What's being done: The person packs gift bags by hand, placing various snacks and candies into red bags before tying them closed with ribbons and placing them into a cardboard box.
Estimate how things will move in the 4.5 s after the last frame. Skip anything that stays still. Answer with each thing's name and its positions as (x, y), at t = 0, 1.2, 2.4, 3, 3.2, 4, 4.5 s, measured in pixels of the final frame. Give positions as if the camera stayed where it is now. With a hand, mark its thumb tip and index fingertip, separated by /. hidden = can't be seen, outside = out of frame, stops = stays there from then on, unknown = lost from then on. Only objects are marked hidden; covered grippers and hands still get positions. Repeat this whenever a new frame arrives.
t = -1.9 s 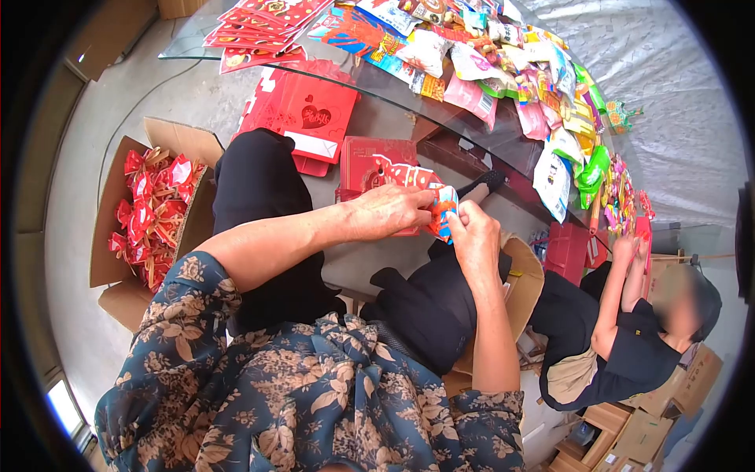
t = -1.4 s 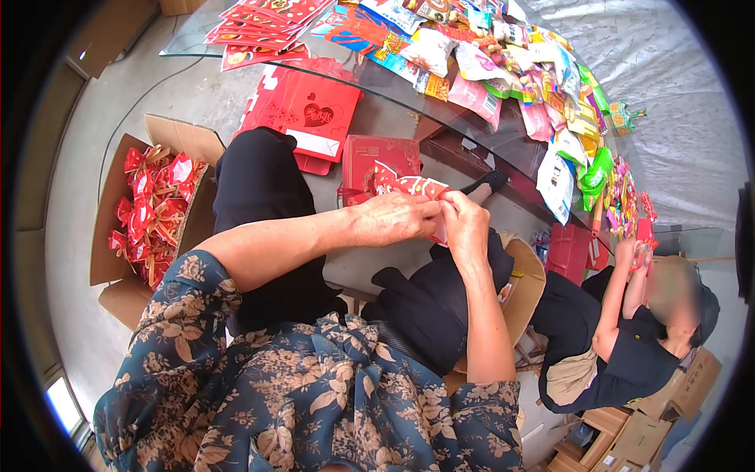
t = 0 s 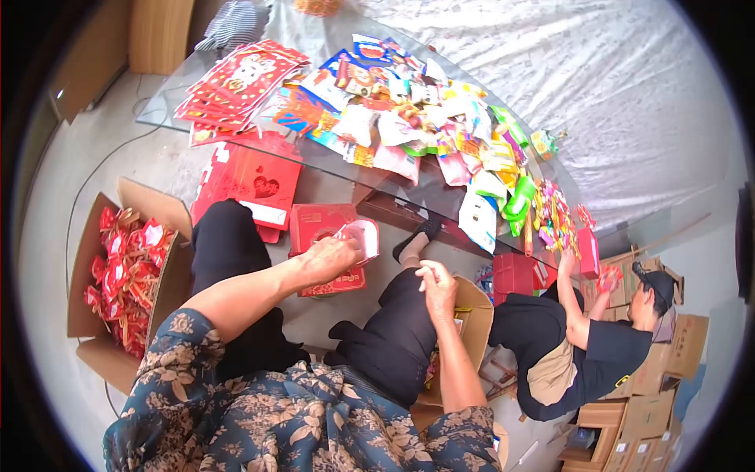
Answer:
red patterned gift bag: (356, 242) (351, 238) (345, 243) (348, 249) (348, 255) (355, 246) (353, 248)
small wrapped candies: hidden (411, 92) (374, 234) (363, 247) hidden hidden hidden
left hand: (348, 263)/(351, 259) (347, 261)/(355, 258) (340, 270)/(353, 263) (339, 276)/(351, 270) (337, 278)/(346, 272) (336, 257)/(340, 254) (332, 260)/(347, 257)
right hand: (426, 268)/(423, 263) (408, 119)/(402, 100) (391, 223)/(396, 207) (375, 253)/(376, 239) (377, 253)/(381, 241) (392, 246)/(394, 247) (446, 181)/(451, 164)

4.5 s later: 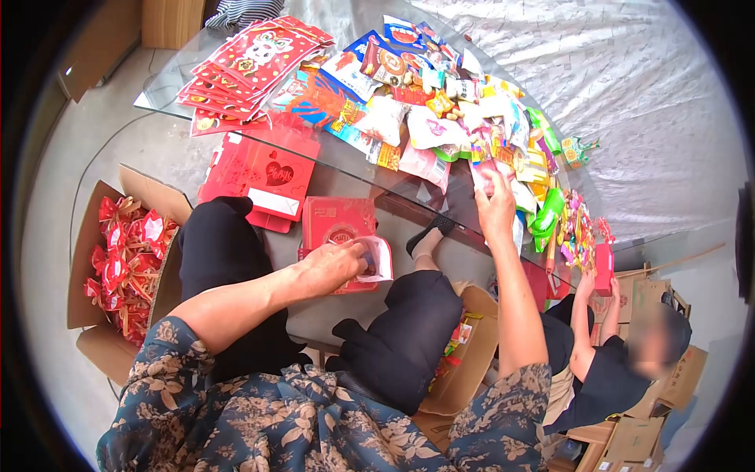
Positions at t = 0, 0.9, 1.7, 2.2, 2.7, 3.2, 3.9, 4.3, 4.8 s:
red patterned gift bag: (369, 258) (366, 259) (366, 262) (367, 261) (371, 267) (378, 253) (378, 252) (371, 263) (384, 269)
peanut-shaped candy: hidden hidden (465, 220) hidden hidden hidden hidden (408, 264) hidden
left hand: (345, 270)/(361, 267) (343, 271)/(360, 265) (349, 271)/(352, 270) (354, 272)/(356, 269) (355, 271)/(359, 268) (359, 267)/(366, 261) (355, 266)/(361, 259) (352, 270)/(356, 266) (367, 263)/(368, 256)
right hand: (478, 192)/(485, 174) (490, 156)/(502, 140) (401, 263)/(407, 248) (448, 245)/(443, 242) (418, 248)/(416, 246) (370, 262)/(373, 260) (381, 256)/(382, 259) (405, 267)/(394, 267) (395, 301)/(387, 298)

